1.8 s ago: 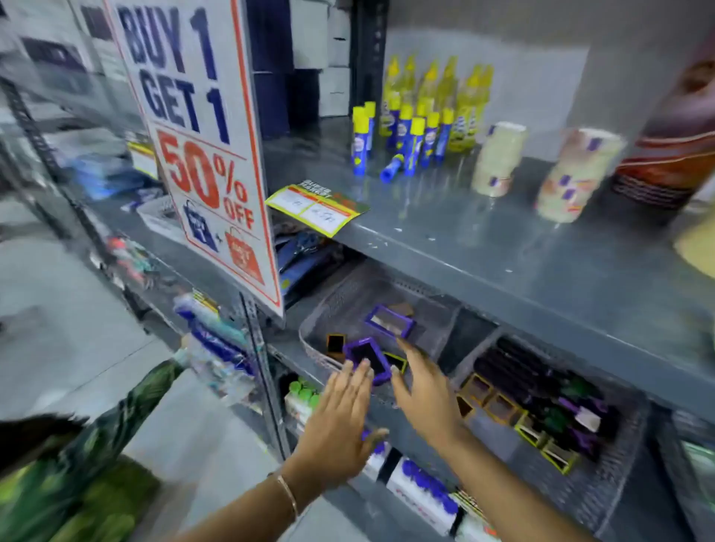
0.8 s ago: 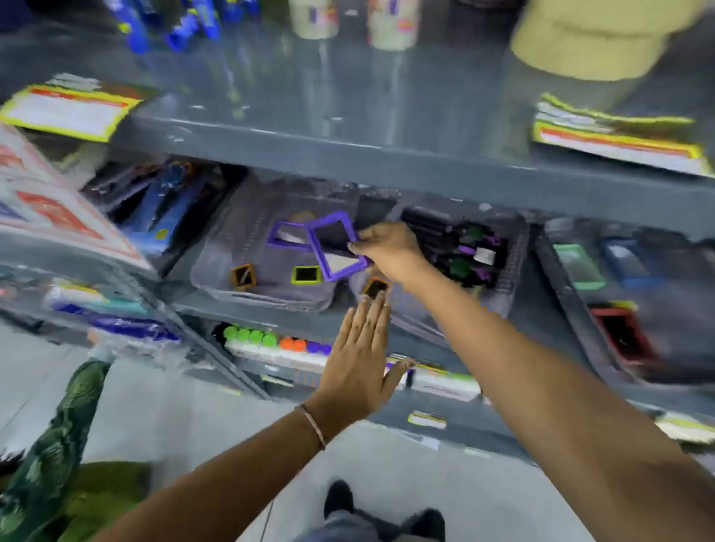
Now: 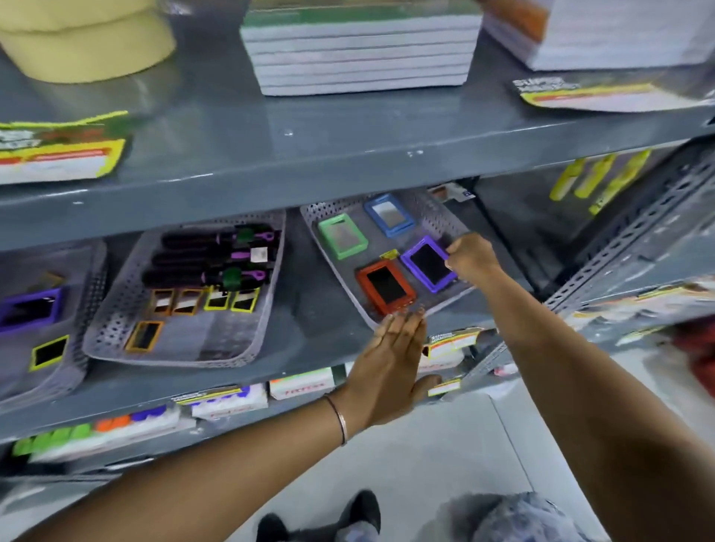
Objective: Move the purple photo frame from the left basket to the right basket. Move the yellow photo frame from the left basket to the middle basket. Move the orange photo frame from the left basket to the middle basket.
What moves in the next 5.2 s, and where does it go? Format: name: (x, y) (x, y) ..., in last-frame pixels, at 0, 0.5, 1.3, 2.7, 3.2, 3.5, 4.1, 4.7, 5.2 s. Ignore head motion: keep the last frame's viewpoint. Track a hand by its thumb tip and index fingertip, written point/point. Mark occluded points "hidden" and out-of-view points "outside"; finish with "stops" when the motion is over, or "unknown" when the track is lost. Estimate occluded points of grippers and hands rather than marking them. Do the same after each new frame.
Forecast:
purple photo frame: (430, 264) (428, 264) (406, 269) (406, 269) hidden hidden hidden hidden hidden
purple photo frame: (29, 310) (29, 310) (29, 310) (209, 250) (420, 252) (423, 259) (420, 257) hidden hidden
left hand: (436, 373)/(418, 323) (433, 373)/(421, 317) (114, 384)/(70, 350) (255, 389)/(235, 337) (398, 369)/(382, 319) (398, 367)/(383, 320) (348, 356)/(328, 306) (63, 392)/(24, 372) (83, 402)/(48, 386)
right hand: (453, 260)/(454, 262) (451, 264)/(453, 257) (122, 310)/(105, 299) (202, 284)/(227, 260) (410, 270)/(436, 272) (417, 284)/(442, 275) (409, 285)/(439, 273) (44, 337)/(45, 310) (33, 355)/(47, 344)

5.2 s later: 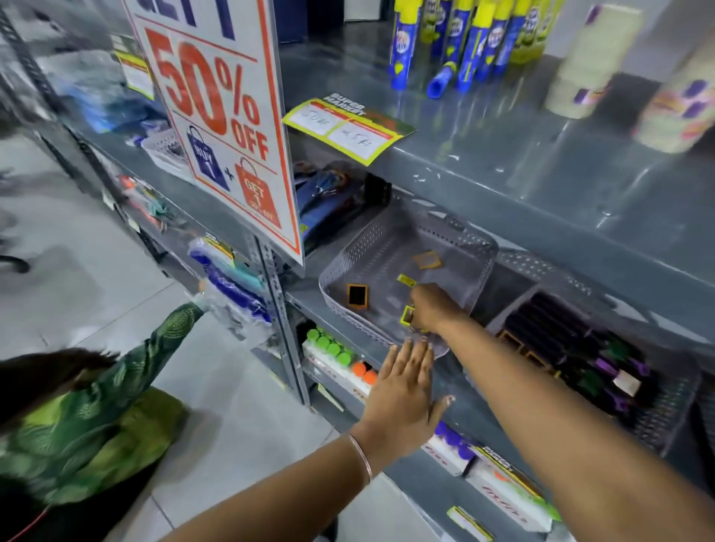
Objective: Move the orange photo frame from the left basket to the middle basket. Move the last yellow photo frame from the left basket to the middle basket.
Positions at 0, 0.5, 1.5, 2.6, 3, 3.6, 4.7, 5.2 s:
small yellow photo frame: (410, 317) (487, 312) (507, 391) stops
small orange photo frame: (356, 295) (356, 295) (356, 295) (372, 290) (548, 365) (543, 418) hidden (544, 419)
small yellow-orange photo frame: (427, 260) (427, 260) (427, 260) (427, 260) (427, 260) (427, 260) (421, 260) (448, 260)
left hand: (449, 395)/(423, 353) (471, 415)/(455, 360) (534, 488)/(534, 428) (404, 387)/(396, 342) (494, 450)/(496, 396) (524, 475)/(530, 416) (402, 389)/(400, 348) (409, 388)/(403, 349)
right hand: (413, 315)/(421, 312) (478, 314)/(493, 307) (500, 380)/(550, 376) (374, 303)/(373, 299) (547, 389)/(552, 367) (565, 439)/(545, 433) (410, 268)/(431, 275) (444, 274)/(453, 267)

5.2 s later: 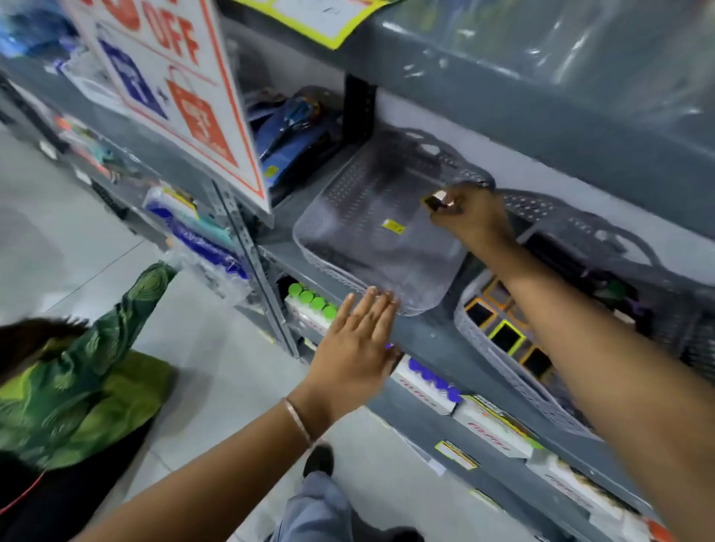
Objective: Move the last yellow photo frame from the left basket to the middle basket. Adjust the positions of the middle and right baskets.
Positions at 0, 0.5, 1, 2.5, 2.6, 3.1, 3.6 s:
small yellow-orange photo frame: (438, 201) (584, 379) (570, 392) (595, 400) stops
left hand: (398, 344)/(390, 303) (496, 384)/(485, 329) (512, 385)/(503, 330) (711, 482)/outside outside outside outside
right hand: (434, 217)/(443, 208) (580, 396)/(589, 390) (576, 399)/(581, 400) outside outside outside outside

